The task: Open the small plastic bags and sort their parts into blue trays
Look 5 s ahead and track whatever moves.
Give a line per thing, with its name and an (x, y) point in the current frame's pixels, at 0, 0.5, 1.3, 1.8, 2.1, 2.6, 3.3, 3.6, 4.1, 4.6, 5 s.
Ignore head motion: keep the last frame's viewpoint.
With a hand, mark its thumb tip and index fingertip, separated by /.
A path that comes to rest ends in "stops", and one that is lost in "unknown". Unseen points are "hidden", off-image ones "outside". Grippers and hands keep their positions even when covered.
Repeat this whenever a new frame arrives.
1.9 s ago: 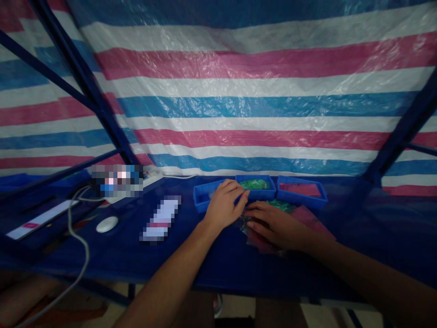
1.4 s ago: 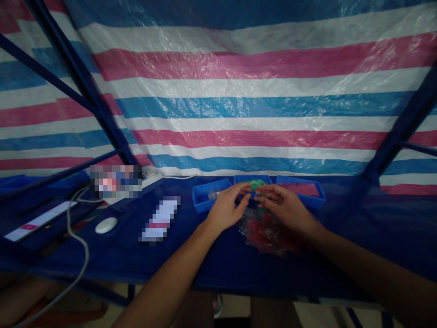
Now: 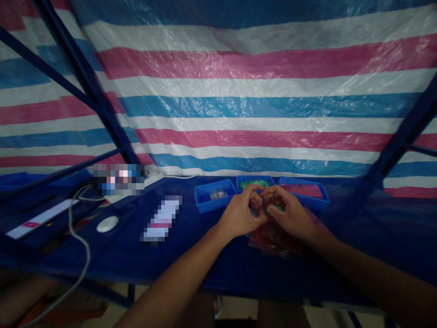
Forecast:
small clear plastic bag: (264, 204) (261, 199) (261, 200) (262, 201) (261, 198) (261, 196) (261, 196) (262, 191) (244, 185) hidden hidden
left hand: (262, 214)/(266, 192) (258, 204)/(261, 186) (259, 199)/(257, 185) (263, 206)/(264, 190) (262, 201)/(262, 188) (260, 200)/(259, 186) (261, 200)/(259, 183) (259, 195)/(257, 181) (248, 190)/(245, 175) (223, 187)/(234, 186) (243, 195)/(254, 197)
right hand: (269, 208)/(262, 198) (263, 201)/(261, 195) (265, 197)/(266, 199) (264, 198)/(264, 202) (265, 197)/(264, 199) (265, 196)/(263, 195) (264, 197)/(262, 194) (269, 191)/(269, 190) (264, 199)/(262, 201) (256, 216)/(250, 215) (254, 219)/(245, 222)

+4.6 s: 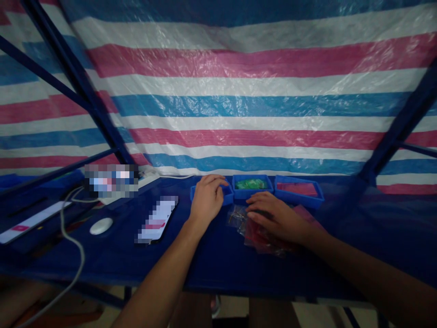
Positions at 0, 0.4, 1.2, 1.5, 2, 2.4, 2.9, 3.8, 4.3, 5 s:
small clear plastic bag: hidden (240, 219) (255, 198) (256, 197) (261, 194) (260, 196) (256, 195) (254, 192) (257, 192) (258, 194)
left hand: (219, 187)/(230, 185) (238, 195)/(250, 197) (255, 201)/(257, 190) (256, 199)/(257, 193) (259, 204)/(261, 188) (262, 206)/(263, 190) (256, 197)/(257, 191) (251, 192)/(251, 186) (255, 196)/(256, 191) (261, 205)/(261, 192)
right hand: (251, 216)/(245, 215) (250, 219)/(240, 222) (259, 199)/(261, 193) (259, 198)/(264, 188) (260, 195)/(267, 186) (260, 196)/(265, 186) (260, 197)/(259, 189) (260, 195)/(262, 191) (264, 191)/(261, 190) (262, 193)/(259, 190)

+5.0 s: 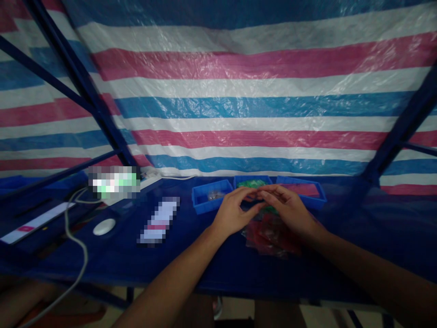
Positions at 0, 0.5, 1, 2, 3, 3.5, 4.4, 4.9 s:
small clear plastic bag: (259, 195) (226, 181) hidden hidden hidden hidden hidden hidden
left hand: (262, 206)/(262, 193) (224, 184)/(229, 173) (229, 188)/(223, 192) (257, 204)/(261, 194) (257, 203)/(259, 196) (254, 200)/(256, 195) (256, 198)/(258, 201) (265, 211)/(265, 193)
right hand: (263, 194)/(260, 191) (263, 194)/(260, 195) (252, 226)/(245, 221) (258, 200)/(264, 193) (261, 198)/(265, 193) (262, 195)/(258, 192) (261, 197)/(259, 194) (264, 192)/(263, 192)

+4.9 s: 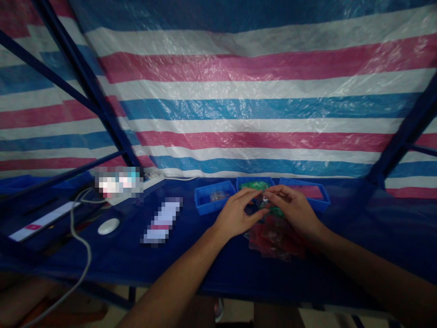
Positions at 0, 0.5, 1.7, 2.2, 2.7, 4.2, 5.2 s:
small clear plastic bag: (265, 200) (260, 199) (231, 182) hidden hidden hidden hidden
small clear plastic bag: hidden hidden hidden hidden (249, 219) (257, 186) (260, 196)
left hand: (268, 212)/(268, 195) (259, 200)/(254, 178) (233, 184)/(234, 178) (236, 190)/(239, 187) (253, 201)/(257, 203) (251, 196)/(252, 185) (257, 200)/(259, 190)
right hand: (267, 193)/(266, 194) (262, 201)/(260, 199) (263, 200)/(261, 200) (254, 229)/(244, 222) (255, 223)/(247, 225) (264, 192)/(265, 180) (266, 193)/(264, 191)

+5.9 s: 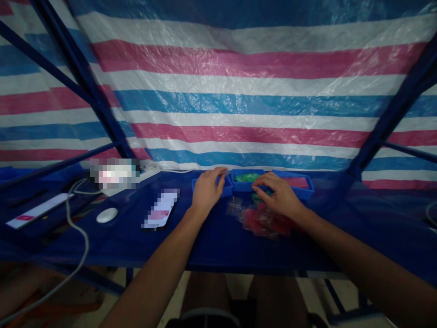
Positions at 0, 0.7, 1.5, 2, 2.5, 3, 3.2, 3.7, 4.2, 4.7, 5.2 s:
small green plastic bag: (259, 197) (254, 190) (250, 184) (250, 182) (251, 184) (251, 183) (252, 182) (255, 182) (251, 181) (256, 176) (250, 178)
left hand: (225, 177)/(229, 169) (255, 196)/(255, 182) (253, 190)/(250, 181) (251, 187)/(248, 184) (251, 188)/(251, 184) (252, 190)/(248, 180) (251, 189)/(248, 179) (256, 193)/(254, 181) (250, 187)/(247, 179) (250, 188)/(251, 189) (251, 190)/(251, 193)
right hand: (255, 188)/(252, 189) (258, 188)/(253, 185) (256, 186)/(256, 182) (254, 188)/(255, 181) (254, 187)/(255, 185) (253, 189)/(256, 184) (254, 189)/(256, 182) (255, 188)/(259, 182) (254, 186)/(256, 177) (263, 173)/(256, 169) (256, 184)/(254, 181)

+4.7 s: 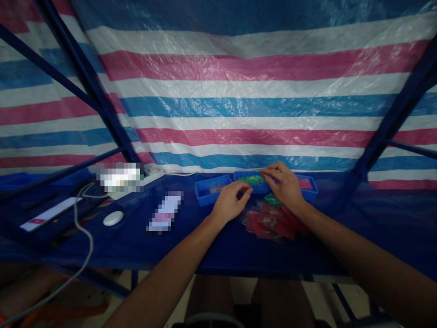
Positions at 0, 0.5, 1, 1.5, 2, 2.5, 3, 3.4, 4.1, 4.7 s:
translucent red plastic bag: (268, 219) (268, 219) (265, 216) (267, 200) (265, 191) (264, 186) (255, 194) (257, 193) (260, 189) (257, 189)
left hand: (253, 190)/(254, 191) (253, 192)/(254, 195) (253, 192)/(253, 194) (254, 191)/(256, 188) (257, 192)/(255, 188) (254, 190)/(253, 185) (251, 188)/(249, 180) (253, 191)/(250, 177) (254, 190)/(253, 185) (253, 190)/(251, 184)
right hand: (265, 175)/(258, 171) (259, 186)/(257, 183) (262, 227)/(257, 218) (262, 192)/(261, 192) (263, 185)/(260, 178) (263, 183)/(265, 177) (255, 197)/(255, 192) (260, 188)/(260, 183) (263, 183)/(264, 175) (260, 193)/(258, 186)

